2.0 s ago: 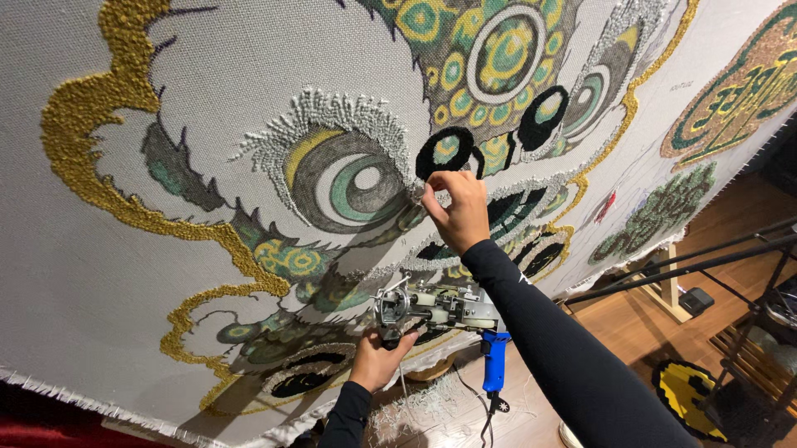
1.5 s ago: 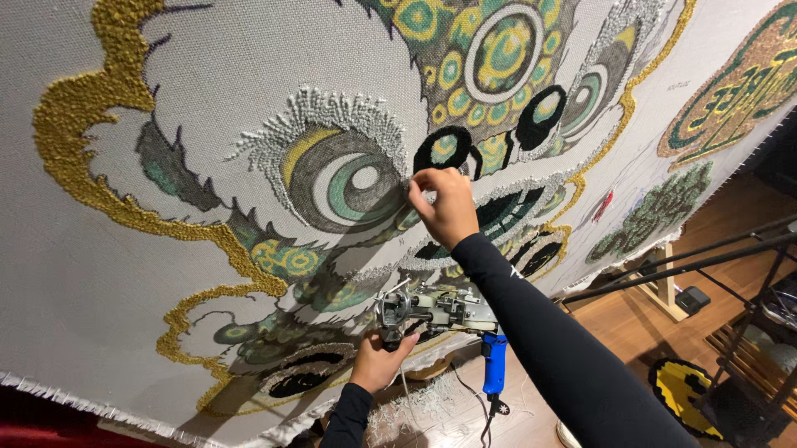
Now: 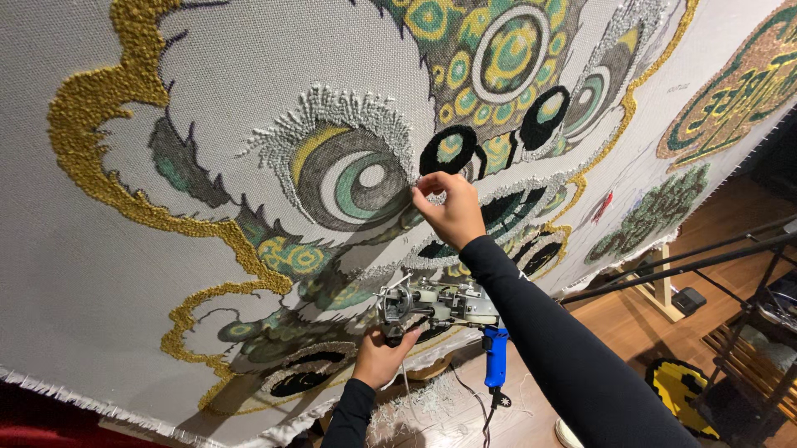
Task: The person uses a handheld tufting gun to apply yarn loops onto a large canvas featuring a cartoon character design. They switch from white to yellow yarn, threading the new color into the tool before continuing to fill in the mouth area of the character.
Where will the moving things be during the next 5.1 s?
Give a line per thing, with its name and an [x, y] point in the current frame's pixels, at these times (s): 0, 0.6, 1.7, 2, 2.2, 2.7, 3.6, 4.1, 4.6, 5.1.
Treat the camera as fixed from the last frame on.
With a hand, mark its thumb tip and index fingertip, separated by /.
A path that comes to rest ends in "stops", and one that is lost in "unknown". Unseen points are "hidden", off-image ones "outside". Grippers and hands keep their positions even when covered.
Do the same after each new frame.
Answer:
tufting gun with blue handle: [456, 307] [453, 311] [511, 299] [542, 305] [576, 307] [659, 311] outside outside [758, 203] [748, 204]
left hand: [416, 334]/[407, 344] [412, 337]/[404, 346] [433, 322]/[423, 340] [469, 316]/[455, 332] [506, 314]/[499, 316] [557, 319]/[561, 320] [751, 264]/[738, 262] [722, 199]/[705, 203] [668, 187]/[664, 191] [659, 196]/[648, 201]
right hand: [415, 192]/[421, 188] [430, 183]/[433, 181] [608, 306]/[544, 320] [622, 335]/[565, 346] [647, 347]/[591, 346] [748, 373]/[677, 354] outside outside [793, 236]/[756, 240] [787, 237]/[761, 244]

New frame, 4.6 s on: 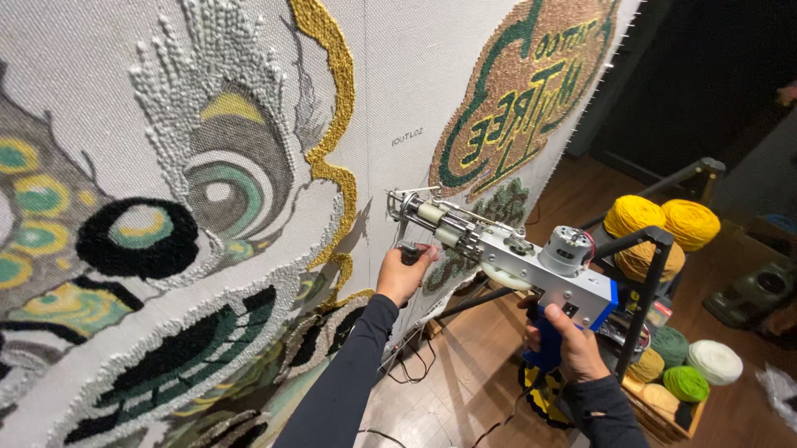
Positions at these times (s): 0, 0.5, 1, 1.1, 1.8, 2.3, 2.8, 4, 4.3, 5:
tufting gun with blue handle: [521, 261] [519, 258] [517, 257] [518, 257] [508, 254] [466, 243] [463, 248] [447, 250] [450, 244] [461, 226]
left hand: [433, 249]/[435, 250] [434, 257]/[428, 261] [430, 258]/[422, 263] [431, 260]/[427, 262] [433, 255]/[415, 260] [376, 246]/[361, 248] [367, 232]/[341, 242] [347, 223]/[337, 206] [345, 216]/[334, 197] [344, 190]/[331, 169]
right hand: [549, 307]/[525, 306] [553, 300]/[538, 303] [549, 297]/[523, 298] [550, 299]/[525, 301] [539, 295]/[522, 299] [475, 296]/[482, 280] [468, 306]/[466, 297] [451, 311]/[452, 306] [453, 306]/[453, 297] [457, 288]/[457, 278]

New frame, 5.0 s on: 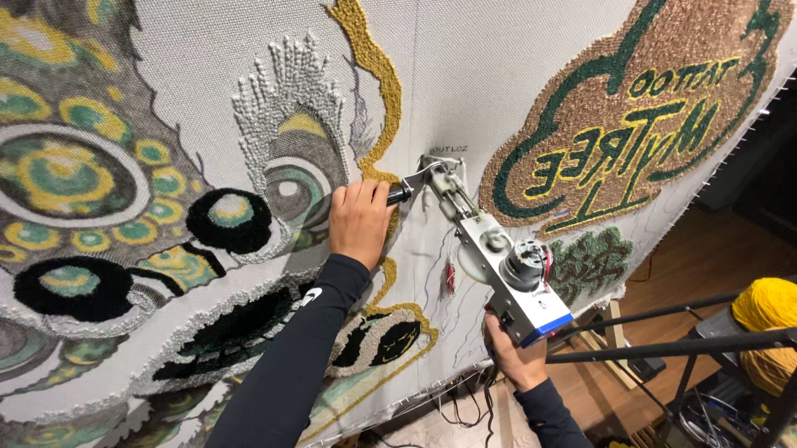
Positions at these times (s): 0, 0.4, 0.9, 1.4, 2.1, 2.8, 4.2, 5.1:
tufting gun with blue handle: [501, 259] [527, 257] [600, 283] [620, 294] [491, 315] [440, 323] [447, 328] [444, 337]
left hand: [394, 207]/[385, 187] [415, 236]/[401, 227] [507, 254]/[507, 247] [508, 270]/[519, 265] [418, 316]/[416, 308] [371, 343]/[372, 335] [373, 348]/[375, 340] [368, 355]/[367, 352]
right hand: [490, 320]/[492, 310] [526, 322]/[528, 320] [613, 346]/[603, 358] [633, 358]/[626, 375] [569, 272]/[569, 258] [448, 185]/[450, 180] [465, 209]/[462, 205] [451, 206]/[458, 210]

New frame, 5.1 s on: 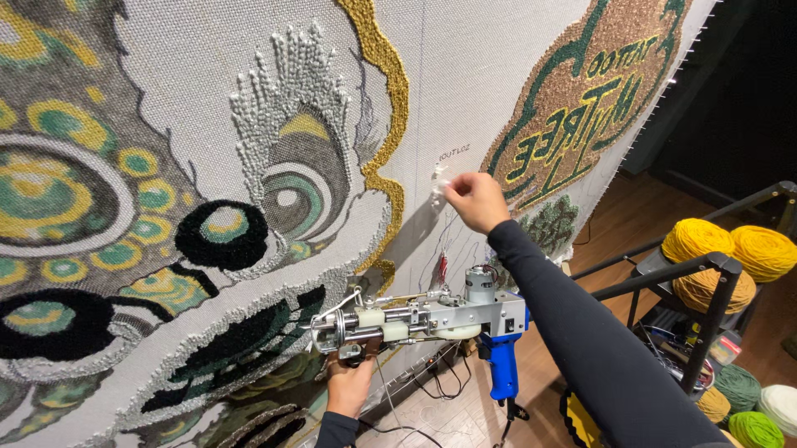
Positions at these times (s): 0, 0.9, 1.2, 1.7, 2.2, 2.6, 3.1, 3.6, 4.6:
tufting gun with blue handle: [446, 320] [441, 324] [438, 329] [442, 330] [442, 326] [459, 313] [505, 314] [523, 321] [553, 393]
small tuft of white yarn: [438, 189] [435, 197] [444, 215] hidden hidden hidden hidden hidden hidden
left hand: [374, 350]/[372, 347] [369, 351]/[367, 345] [369, 354]/[369, 347] [368, 363]/[369, 358] [369, 356]/[366, 346] [380, 332]/[380, 331] [422, 313]/[423, 310] [440, 313]/[435, 314] [502, 339]/[509, 325]
right hand: [443, 189]/[449, 193] [434, 203]/[441, 204] [451, 220]/[455, 224] [435, 175]/[441, 172] [449, 226]/[445, 219] [518, 242]/[500, 259] [636, 315]/[562, 314] [616, 367]/[556, 367] [587, 304]/[572, 310]

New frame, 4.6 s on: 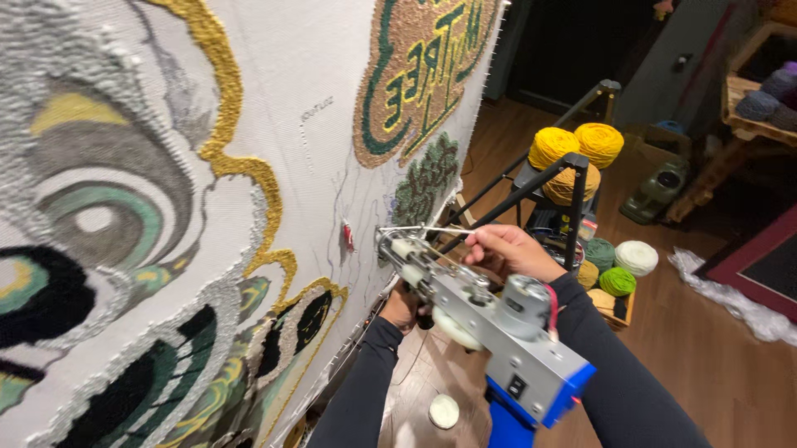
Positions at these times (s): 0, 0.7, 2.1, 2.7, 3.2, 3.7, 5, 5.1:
tufting gun with blue handle: [479, 321] [465, 320] [458, 269] [481, 261] [513, 268] [473, 246] [457, 266] [460, 264]
left hand: [425, 291]/[427, 275] [457, 279]/[455, 280] [490, 224]/[483, 248] [518, 219]/[511, 238] [543, 229]/[539, 249] [510, 237]/[507, 253] [488, 276]/[489, 286] [491, 274]/[493, 284]
right hand: [483, 234]/[471, 245] [633, 230]/[623, 230] [653, 191]/[650, 191] [626, 282]/[620, 285] [635, 289]/[628, 291] [605, 293]/[599, 295] [561, 282]/[576, 280] [570, 283]/[584, 285]

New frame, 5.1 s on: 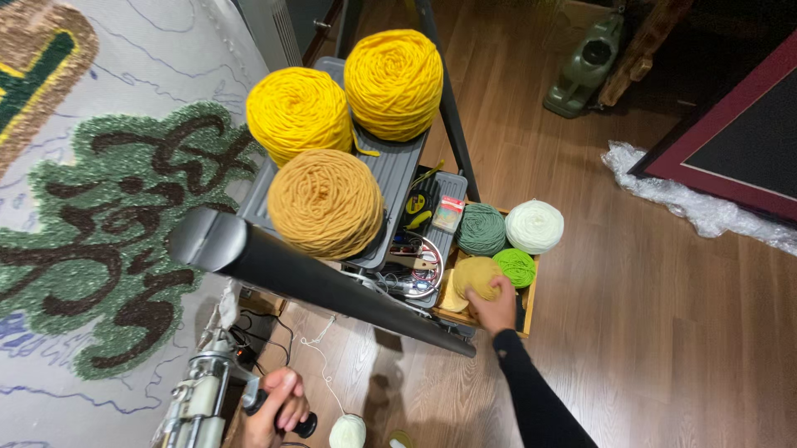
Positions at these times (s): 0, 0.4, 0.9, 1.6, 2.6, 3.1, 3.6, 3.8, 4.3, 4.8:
tufting gun with blue handle: [199, 401] outside outside outside outside outside outside outside hidden hidden
mustard yellow yarn ball: [477, 279] [523, 337] outside outside [416, 397] [418, 416] stops
left hand: [288, 376]/[297, 393] [298, 394]/[315, 404] outside/[383, 445] outside [277, 415]/[289, 420] [303, 413]/[315, 421] outside outside unknown
right hand: [469, 290]/[491, 285] [567, 305]/[515, 295] [512, 423]/[413, 383] outside/[419, 435] [414, 402]/[423, 375] [337, 414]/[323, 396] [361, 444]/[398, 444] outside unknown

